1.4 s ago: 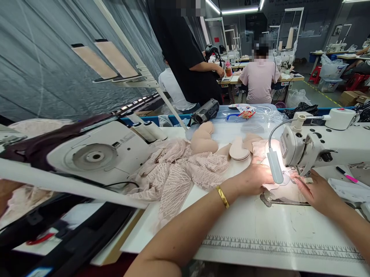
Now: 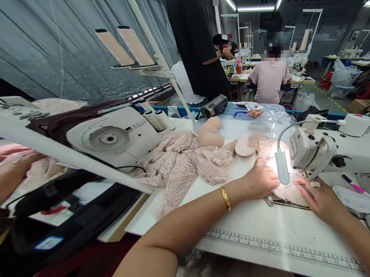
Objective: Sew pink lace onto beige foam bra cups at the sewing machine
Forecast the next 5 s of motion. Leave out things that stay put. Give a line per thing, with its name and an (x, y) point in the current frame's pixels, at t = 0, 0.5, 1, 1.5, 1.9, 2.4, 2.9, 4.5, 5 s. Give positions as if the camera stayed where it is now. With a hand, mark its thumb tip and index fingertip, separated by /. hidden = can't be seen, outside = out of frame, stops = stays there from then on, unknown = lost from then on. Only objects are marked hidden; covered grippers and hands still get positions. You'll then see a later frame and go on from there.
foam bra cup with pink lace cover: (285, 189) (281, 178) (281, 179) (272, 163) (268, 150) (264, 141) (254, 162) outside outside
pink lace piece: (179, 183) (179, 183) (179, 183) (179, 183) (179, 183) (179, 183) (179, 183) (179, 183) (173, 190)
left hand: (270, 186)/(270, 188) (279, 199)/(272, 199) (278, 192)/(272, 194) (268, 149)/(274, 148) (267, 128)/(269, 129) (250, 130)/(253, 130) (259, 189)/(261, 196) outside (186, 158)/(179, 162)
right hand: (299, 187)/(293, 183) (294, 201)/(287, 202) (293, 191)/(286, 191) (294, 189)/(287, 184) (294, 188)/(288, 184) (294, 187)/(288, 184) (295, 187)/(289, 185) outside unknown

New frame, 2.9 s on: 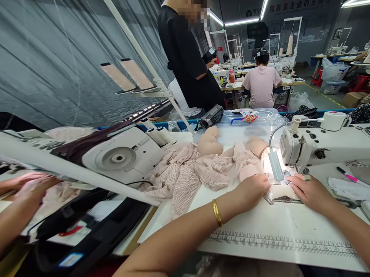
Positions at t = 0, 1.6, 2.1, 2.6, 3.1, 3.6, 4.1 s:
foam bra cup with pink lace cover: (253, 164) outside outside hidden hidden hidden hidden
pink lace piece: (185, 190) (185, 190) (178, 199) (210, 198) (246, 196) (252, 205) (274, 199)
small dark thread snips: hidden (283, 256) (283, 256) (324, 205) (283, 226) (307, 218) (335, 203)
left hand: (260, 189)/(262, 195) outside (189, 167)/(182, 171) unknown
right hand: (293, 183)/(288, 182) outside unknown

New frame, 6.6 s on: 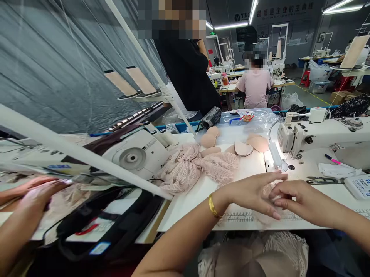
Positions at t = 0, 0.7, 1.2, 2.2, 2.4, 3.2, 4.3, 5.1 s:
pink lace piece: (268, 199) (274, 177) (277, 179) (278, 179) (278, 179) (276, 176) (276, 202) (275, 200)
beige foam bra cup: (273, 195) (275, 175) (278, 174) (279, 174) (279, 173) (277, 173) (281, 202) (280, 200)
left hand: (276, 218)/(286, 180) (269, 184)/(268, 186) (271, 178)/(269, 183) (275, 174)/(275, 176) (275, 174)/(275, 176) (269, 167)/(271, 169) (262, 183)/(275, 187) (268, 182)/(273, 184)
right hand: (275, 198)/(276, 207) (280, 178)/(271, 180) (290, 175)/(281, 179) (287, 174)/(280, 174) (287, 173)/(280, 173) (285, 172)/(281, 172) (288, 200)/(288, 179) (287, 202)/(285, 184)

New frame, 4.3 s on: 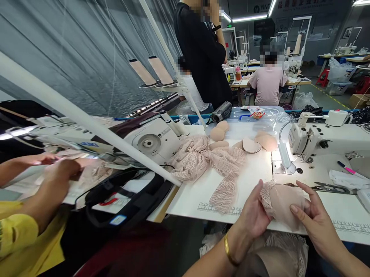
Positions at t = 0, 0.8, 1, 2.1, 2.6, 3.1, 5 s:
pink lace piece: (280, 203) (279, 201) (280, 201) (291, 200) (290, 199) (289, 194) (290, 179)
beige foam bra cup: (286, 205) (285, 202) (285, 202) (286, 183) (286, 182) (287, 180) (288, 175)
left hand: (268, 183)/(281, 188) (275, 182)/(278, 184) (277, 183)/(280, 185) (274, 190)/(276, 194) (275, 190)/(273, 192) unknown
right hand: (293, 203)/(294, 182) (292, 205)/(290, 186) (292, 204)/(291, 186) (295, 177)/(287, 179) (297, 177)/(287, 178) (298, 178)/(287, 178) (303, 173)/(294, 168)

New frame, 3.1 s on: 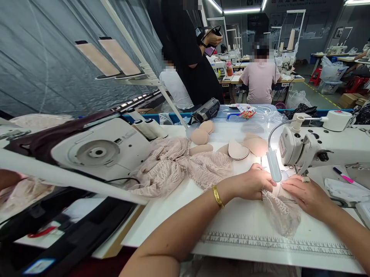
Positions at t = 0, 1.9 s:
pink lace piece: (282, 210) (284, 191)
right hand: (292, 190)/(280, 190) (299, 184)/(288, 178)

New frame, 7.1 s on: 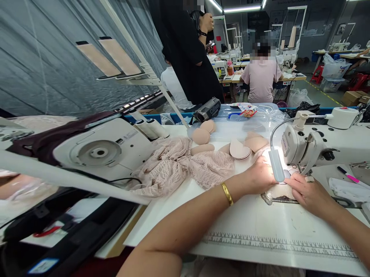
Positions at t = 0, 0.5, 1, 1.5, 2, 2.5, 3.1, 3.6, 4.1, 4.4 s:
beige foam bra cup: (263, 154) (256, 145) stops
pink lace piece: hidden (202, 225) (210, 215) (244, 273) (250, 231) (267, 244) (254, 223) (263, 228) (251, 224) (242, 233)
beige foam bra cup: (239, 150) (239, 150) (239, 150) (239, 150) (239, 150) (239, 150) (241, 150) (254, 206) (260, 238) (264, 240)
left hand: (274, 178)/(274, 183) (238, 174)/(242, 172) (210, 213)/(209, 218) (245, 215)/(245, 226) (256, 199)/(243, 212) (262, 214)/(264, 216) (242, 152)/(241, 157) (243, 214)/(254, 218) (259, 208)/(260, 192) (260, 200)/(253, 210)
right hand: (295, 185)/(283, 182) (297, 187)/(287, 183) (291, 207)/(286, 199) (274, 253)/(257, 262) (280, 211)/(273, 211) (280, 207)/(278, 211) (271, 197)/(271, 198) (274, 192)/(270, 195) (271, 205)/(269, 206) (276, 206)/(278, 210)

